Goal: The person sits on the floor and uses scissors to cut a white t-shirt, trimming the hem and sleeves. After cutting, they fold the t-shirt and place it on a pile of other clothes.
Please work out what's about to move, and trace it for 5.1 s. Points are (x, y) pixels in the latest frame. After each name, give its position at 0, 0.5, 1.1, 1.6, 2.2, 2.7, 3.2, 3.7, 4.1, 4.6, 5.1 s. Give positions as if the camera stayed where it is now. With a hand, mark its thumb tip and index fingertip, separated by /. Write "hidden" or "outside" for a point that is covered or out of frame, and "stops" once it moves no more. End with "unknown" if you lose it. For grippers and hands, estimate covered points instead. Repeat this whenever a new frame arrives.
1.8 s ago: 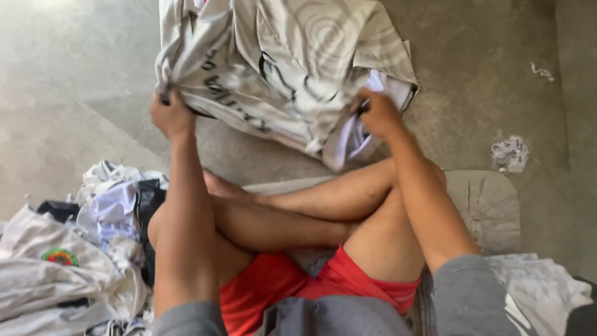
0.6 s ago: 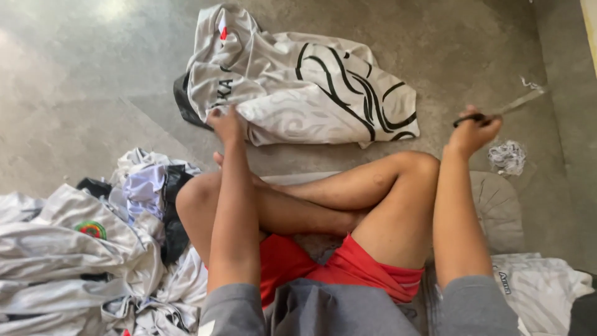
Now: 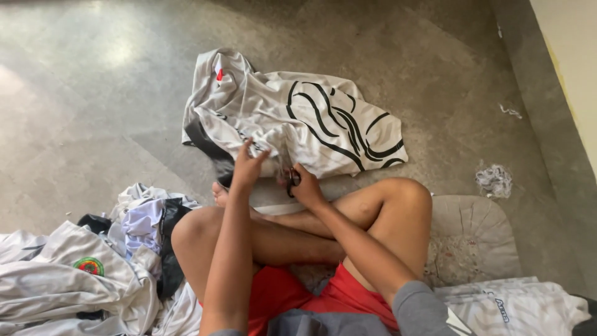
black-handled scissors: (287, 168) (325, 155) (308, 170) (299, 171) (323, 167) (356, 146) (367, 146) (350, 168) (343, 161) (324, 184) (351, 156)
left hand: (268, 150)/(249, 138) (291, 158)/(276, 137) (270, 143)/(261, 140) (267, 143)/(264, 141) (256, 141)/(254, 136) (257, 152)/(212, 152) (315, 184)/(324, 165) (284, 148)/(284, 150) (273, 146)/(274, 148) (271, 145)/(273, 147) (275, 149)/(274, 147)
right hand: (285, 184)/(291, 178) (307, 161)/(320, 162) (291, 173)/(306, 175) (299, 185)/(301, 176) (306, 173)/(319, 177) (354, 162)/(361, 154) (361, 159)/(370, 155) (353, 185)/(355, 172) (336, 182)/(349, 169) (323, 188)/(317, 174) (340, 171)/(350, 159)

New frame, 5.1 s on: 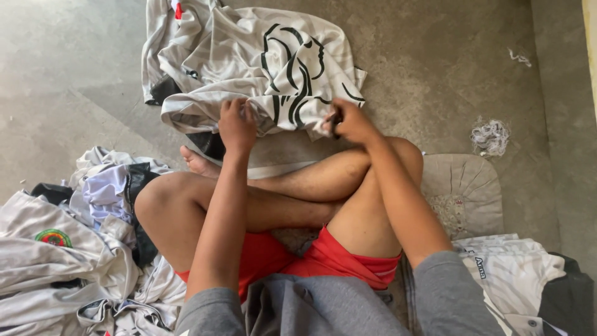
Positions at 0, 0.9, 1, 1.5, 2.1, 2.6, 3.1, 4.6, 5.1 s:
black-handled scissors: (335, 112) (328, 105) (326, 103) (328, 103) (349, 91) (369, 87) (359, 80) (398, 80) (369, 89)
left hand: (247, 104)/(245, 102) (304, 133)/(301, 115) (295, 128)/(296, 113) (287, 115)/(288, 130) (288, 124)/(293, 125) (306, 143)/(300, 143) (279, 111)/(279, 113) (256, 103)/(255, 103) (252, 103)/(241, 96)
right hand: (321, 129)/(333, 116) (311, 122)/(325, 113) (308, 128)/(321, 112) (312, 116)/(327, 107) (328, 99)/(345, 93) (345, 90)/(364, 87) (336, 90)/(355, 94) (388, 78)/(386, 85) (348, 79)/(354, 92)

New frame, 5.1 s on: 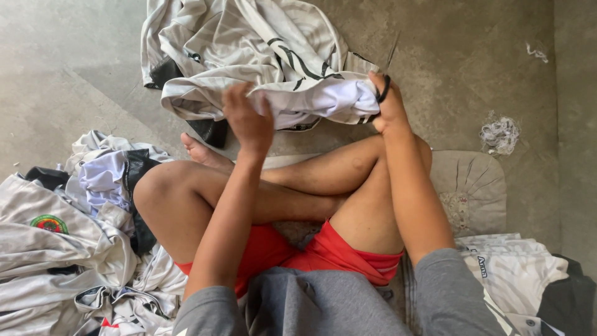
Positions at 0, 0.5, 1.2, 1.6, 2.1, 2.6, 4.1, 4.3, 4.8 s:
white shirt with black collar and line-art print: (261, 65) (264, 69) (262, 66) (262, 68) (257, 59) (241, 64) (243, 69) (240, 73) (240, 74)
black-handled scissors: (386, 82) (383, 99) (386, 92) (405, 86) (336, 106) (309, 112) (327, 109) stops
left hand: (263, 92)/(252, 84) (330, 137)/(322, 114) (330, 135)/(316, 110) (321, 126)/(318, 130) (274, 101)/(276, 117) (289, 103)/(293, 119) (294, 115)/(289, 87) (287, 112)/(286, 111) (230, 83)/(234, 81)
right hand: (365, 71)/(370, 84) (361, 83)/(341, 89) (368, 74)/(350, 77) (403, 68)/(397, 81) (307, 116)/(331, 113) (287, 120)/(299, 105) (307, 121)/(312, 108) stops

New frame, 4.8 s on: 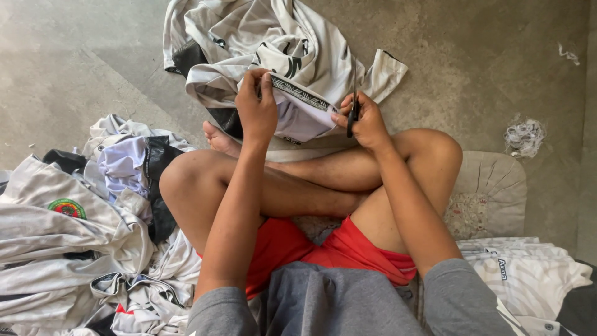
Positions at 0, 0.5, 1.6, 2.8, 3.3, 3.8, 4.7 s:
white shirt with black collar and line-art print: (272, 65) (274, 65) (273, 69) (258, 57) (266, 76) (267, 63) (273, 65)
black-handled scissors: (354, 103) (415, 87) (441, 92) (388, 68) (361, 103) (395, 70) (333, 119)
left hand: (264, 75)/(269, 73) (325, 134)/(330, 124) (252, 76)/(253, 72) (338, 122)/(340, 113) (338, 130)/(343, 124) (322, 133)/(315, 120) (291, 98)/(289, 87)
right hand: (332, 116)/(343, 105) (393, 91)/(404, 88) (416, 90)/(427, 91) (365, 73)/(377, 74) (346, 106)/(363, 102) (381, 70)/(395, 67) (314, 138)/(329, 111)

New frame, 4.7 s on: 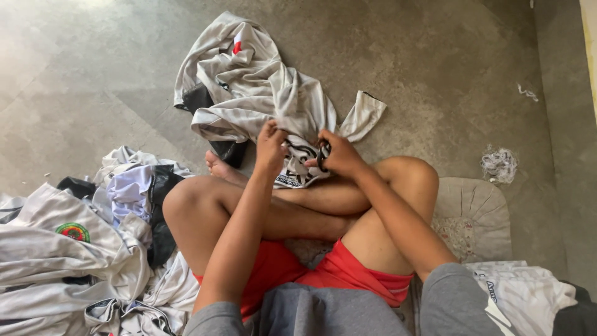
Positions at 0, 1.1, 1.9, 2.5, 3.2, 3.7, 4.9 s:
white shirt with black collar and line-art print: (271, 105) (275, 116) (281, 133) (287, 132) (276, 140) (270, 142) (285, 148)
black-handled scissors: (323, 149) (366, 129) (350, 144) (349, 144) (350, 118) (288, 98) (319, 121)
left hand: (286, 132)/(284, 123) (329, 171)/(318, 154) (279, 137)/(278, 134) (315, 153)/(316, 161) (222, 134)/(214, 130) (237, 123)/(244, 136) (235, 122)/(232, 132)
right hand: (306, 166)/(319, 143) (348, 130)/(360, 126) (332, 140)/(342, 141) (329, 145)/(344, 147) (331, 116)/(338, 117) (279, 108)/(289, 106) (305, 130)/(320, 125)

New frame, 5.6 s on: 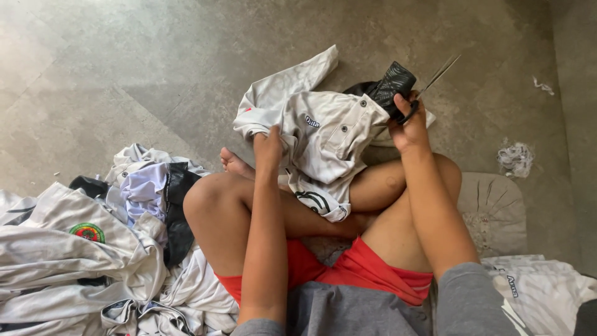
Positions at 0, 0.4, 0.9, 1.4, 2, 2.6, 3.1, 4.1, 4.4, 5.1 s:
white shirt with black collar and line-art print: (317, 140) (315, 136) (309, 139) (298, 135) (296, 141) (303, 136) (313, 143) (319, 99) stops
black-handled scissors: (418, 95) (369, 122) (377, 129) (333, 153) (348, 136) (352, 138) (343, 113) (325, 131) (320, 137) (468, 137)
left hand: (275, 124)/(265, 130) (328, 167)/(308, 109) (277, 110)/(281, 111) (257, 113)/(263, 112) (249, 134)/(257, 113) (320, 142)/(307, 117) (303, 140)/(298, 119) (323, 137)/(319, 122) (314, 136)/(312, 137) (464, 128)/(459, 124)
right hand: (386, 90)/(404, 99) (342, 133)/(363, 132) (355, 125)/(372, 128) (322, 164)/(333, 157) (334, 153)/(345, 144) (330, 148)/(338, 130) (325, 119)/(339, 117) (320, 142)/(316, 121) (327, 151)/(319, 121) (472, 153)/(474, 128)

